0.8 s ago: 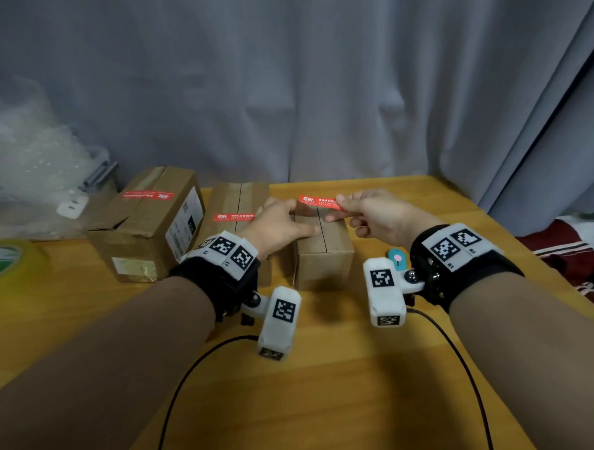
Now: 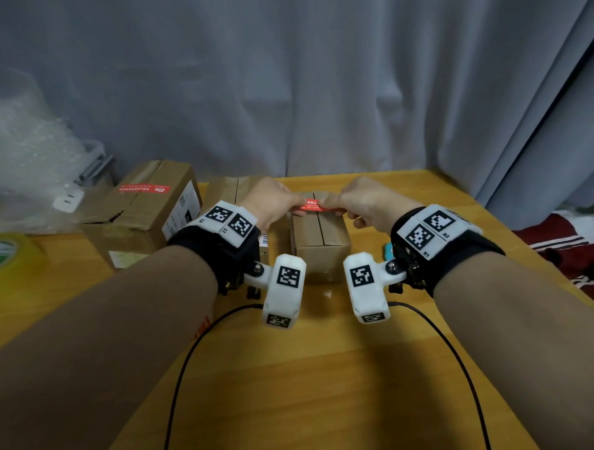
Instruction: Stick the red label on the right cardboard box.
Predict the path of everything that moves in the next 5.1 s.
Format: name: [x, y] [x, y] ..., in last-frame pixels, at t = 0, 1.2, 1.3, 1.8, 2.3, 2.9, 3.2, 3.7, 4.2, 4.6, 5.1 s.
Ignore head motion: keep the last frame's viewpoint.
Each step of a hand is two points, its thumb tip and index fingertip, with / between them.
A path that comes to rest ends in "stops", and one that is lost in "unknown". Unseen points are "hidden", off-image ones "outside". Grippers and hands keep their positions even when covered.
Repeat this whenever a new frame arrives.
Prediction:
red label: [314, 205] [315, 214] [318, 215] [320, 216] [318, 216] [315, 216] [312, 217] [306, 216] [308, 214] [304, 217] [304, 217]
small cardboard box: [320, 238] [320, 238] [320, 238] [323, 235] [321, 235] [322, 234] [319, 234] [312, 233] [312, 233] [303, 240] [303, 240]
left hand: [306, 197]/[305, 206] [308, 209]/[305, 215] [311, 208]/[305, 214] [323, 210]/[299, 218] [305, 213]/[299, 223] [302, 207]/[295, 217] [287, 222]/[292, 215] [291, 199]/[289, 202] [286, 197]/[291, 215] [274, 223]/[305, 200] [277, 226]/[301, 202]
right hand: [316, 200]/[331, 211] [317, 209]/[343, 212] [322, 211]/[337, 216] [317, 207]/[342, 214] [324, 208]/[342, 218] [324, 211]/[336, 225] [320, 210]/[332, 224] [319, 208]/[332, 224] [330, 202]/[339, 215] [336, 212]/[318, 193] [338, 226]/[323, 212]

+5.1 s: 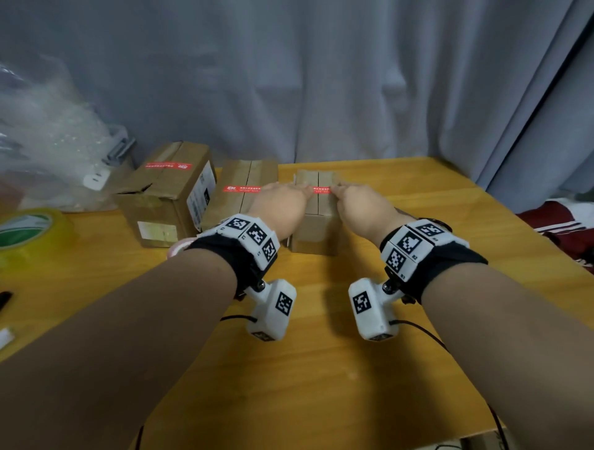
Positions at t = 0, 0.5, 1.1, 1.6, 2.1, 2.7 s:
red label: [317, 190] [317, 190] [317, 190] [325, 176] [324, 188] [323, 183]
small cardboard box: [316, 213] [316, 213] [316, 213] [324, 202] stops
left hand: [292, 199]/[313, 179] [280, 203]/[310, 180] [287, 191]/[299, 182] [314, 196]/[311, 187] [324, 210]/[333, 174] [316, 193]/[325, 177]
right hand: [348, 199]/[333, 189] [346, 199]/[322, 182] [347, 201]/[335, 200] [310, 177]/[331, 197] [331, 211]/[325, 172] [330, 214]/[333, 166]

